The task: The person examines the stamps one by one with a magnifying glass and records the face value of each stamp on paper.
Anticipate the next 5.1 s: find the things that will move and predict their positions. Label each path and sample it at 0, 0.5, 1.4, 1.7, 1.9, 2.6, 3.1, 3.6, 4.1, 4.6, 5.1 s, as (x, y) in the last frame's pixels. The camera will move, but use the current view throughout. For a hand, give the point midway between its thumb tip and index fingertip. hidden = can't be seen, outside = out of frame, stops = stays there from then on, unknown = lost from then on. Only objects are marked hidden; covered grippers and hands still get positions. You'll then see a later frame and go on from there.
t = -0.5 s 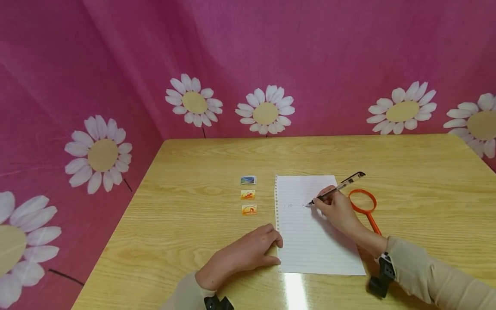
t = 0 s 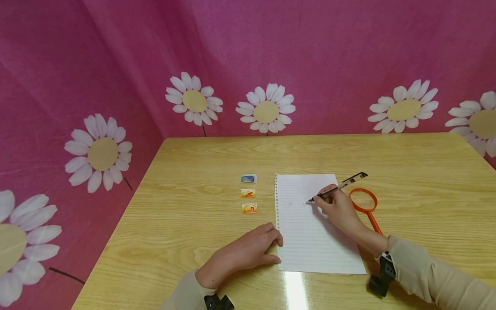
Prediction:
black and clear pen: (337, 188) (339, 188) (346, 188) (351, 189) (358, 189) (384, 190) (406, 192) (431, 196) (451, 198) (449, 201) (407, 199)
right hand: (317, 196) (318, 195) (322, 192) (326, 192) (331, 191) (353, 189) (371, 189) (392, 191) (408, 192) (409, 191) (414, 187)

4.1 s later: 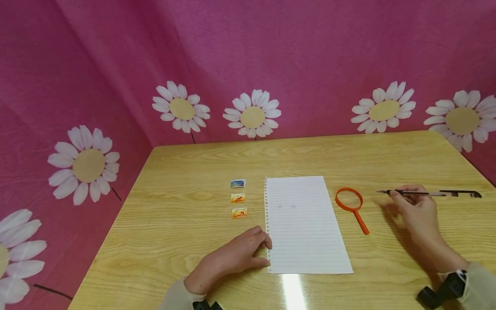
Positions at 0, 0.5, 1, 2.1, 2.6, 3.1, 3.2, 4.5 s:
black and clear pen: (429, 193) (427, 196) (389, 195) (387, 213) stops
left hand: (271, 253) (271, 253) (271, 254) (271, 253) (271, 253) (272, 252) (272, 249) (235, 190)
right hand: (390, 189) (391, 188) (395, 183) (374, 194) (369, 197) (370, 194) (370, 195) (364, 213)

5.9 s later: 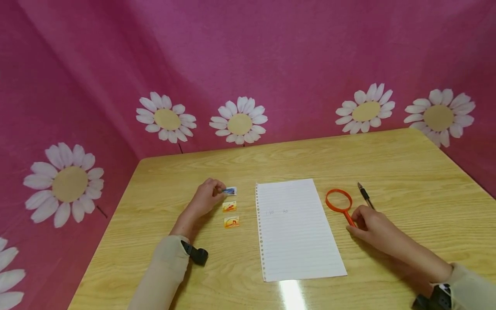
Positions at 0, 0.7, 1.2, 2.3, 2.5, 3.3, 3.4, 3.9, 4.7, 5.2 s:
orange magnifying glass: (343, 209) (342, 207) (343, 208) (341, 202) (340, 197) (333, 190) (333, 190) (329, 191) (315, 191) (308, 191)
right hand: (349, 221) (351, 219) (355, 218) (354, 211) (353, 207) (348, 200) (348, 199) (343, 198) (329, 196) (324, 198)

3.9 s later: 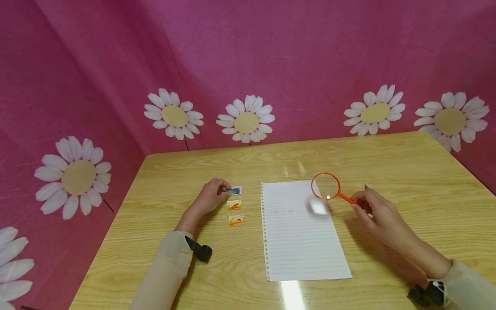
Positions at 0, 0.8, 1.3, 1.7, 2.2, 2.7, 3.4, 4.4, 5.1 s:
orange magnifying glass: (336, 192) (321, 192) (314, 192) (307, 193) (299, 193) (291, 193) (281, 194) (266, 193) (256, 193)
right hand: (351, 200) (336, 198) (331, 199) (324, 199) (313, 197) (306, 197) (299, 198) (283, 194) (274, 193)

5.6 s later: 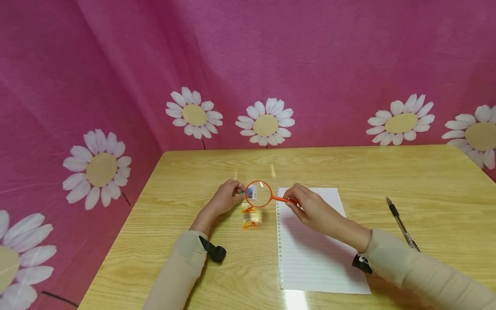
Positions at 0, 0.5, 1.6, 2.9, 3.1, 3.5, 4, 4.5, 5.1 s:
orange magnifying glass: (270, 197) (267, 198) (266, 199) (278, 198) (282, 197) (291, 198) (308, 197) (321, 197) (333, 199)
right hand: (288, 199) (286, 200) (284, 201) (296, 200) (300, 201) (309, 202) (325, 202) (337, 203) (349, 206)

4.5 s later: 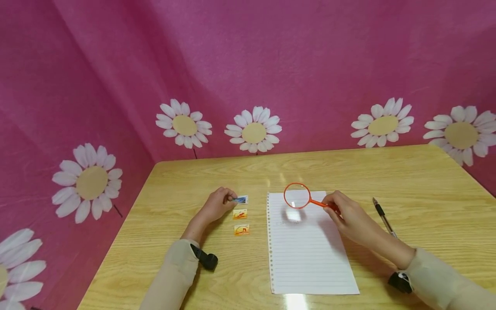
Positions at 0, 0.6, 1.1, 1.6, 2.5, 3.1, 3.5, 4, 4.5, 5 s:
orange magnifying glass: (308, 200) (320, 201) (327, 201) (337, 202) (352, 206) (361, 209) (363, 211) (364, 214) (365, 217) (365, 219)
right hand: (324, 205) (335, 207) (341, 206) (352, 207) (367, 208) (375, 215) (377, 217) (379, 220) (378, 223) (374, 228)

